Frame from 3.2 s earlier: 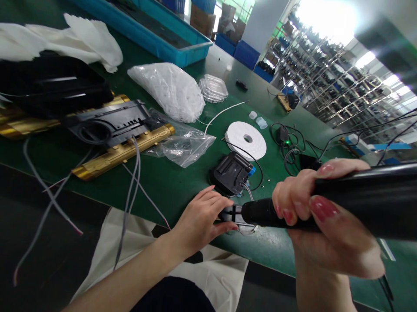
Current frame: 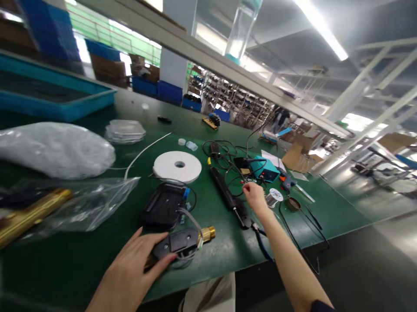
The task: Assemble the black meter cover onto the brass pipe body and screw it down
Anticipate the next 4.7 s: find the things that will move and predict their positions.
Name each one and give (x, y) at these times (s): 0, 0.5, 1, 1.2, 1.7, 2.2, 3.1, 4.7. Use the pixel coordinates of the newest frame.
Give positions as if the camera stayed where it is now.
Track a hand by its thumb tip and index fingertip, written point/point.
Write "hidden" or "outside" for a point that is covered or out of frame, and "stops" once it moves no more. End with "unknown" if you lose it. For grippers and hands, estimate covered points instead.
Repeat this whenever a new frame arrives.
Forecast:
brass pipe body with black mount: (177, 244) (169, 255) (164, 251) (156, 254) (122, 297) outside outside hidden
black meter housing with blue cap: (166, 205) (166, 205) (166, 205) (166, 205) (161, 216) (165, 217) (201, 235) (139, 296)
left hand: (173, 259)/(168, 239) (150, 272)/(150, 263) (115, 301)/(119, 294) (128, 308)/(143, 290) (103, 295)/(121, 297) outside (40, 277)/(56, 275) unknown
right hand: (241, 187)/(242, 189) (163, 276)/(167, 245) (165, 263)/(169, 241) (159, 259)/(165, 237) (162, 218)/(153, 214) (191, 225)/(168, 197) (182, 241)/(184, 234) unknown

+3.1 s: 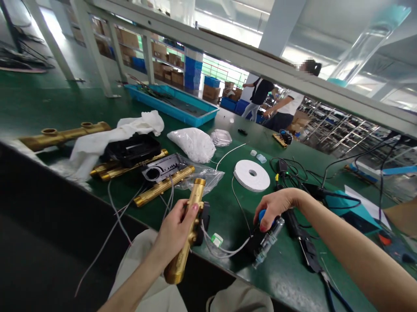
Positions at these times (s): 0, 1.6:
black meter housing with blue cap: (265, 238) (274, 242)

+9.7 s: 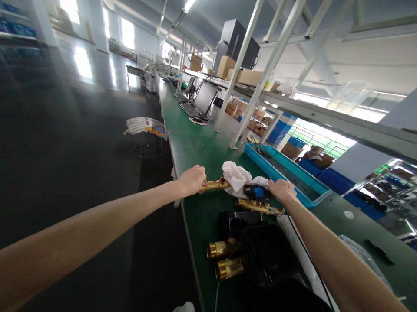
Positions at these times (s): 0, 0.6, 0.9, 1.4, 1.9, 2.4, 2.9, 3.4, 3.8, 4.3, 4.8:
small black O-ring: hidden hidden hidden hidden (222, 176) (224, 180) (272, 212) hidden hidden hidden hidden
left hand: (207, 184)/(203, 183) (206, 184)/(201, 183) (205, 184)/(201, 183) (204, 183)/(201, 180) (206, 184)/(202, 183) (208, 181)/(202, 181) (252, 205)/(244, 204) unknown

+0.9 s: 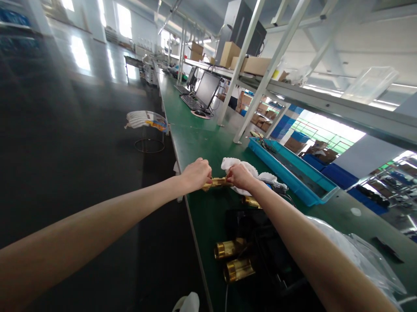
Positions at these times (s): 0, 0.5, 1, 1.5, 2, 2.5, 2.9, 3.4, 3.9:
small black O-ring: hidden hidden (229, 172) (232, 177) (292, 214) hidden hidden hidden hidden
left hand: (212, 181)/(207, 179) (211, 180)/(207, 177) (213, 180)/(208, 179) (214, 178)/(208, 177) (269, 207)/(259, 205) unknown
right hand: (225, 179)/(228, 179) (226, 179)/(229, 178) (230, 173)/(233, 174) (235, 176)/(236, 177) (300, 218)/(290, 214) unknown

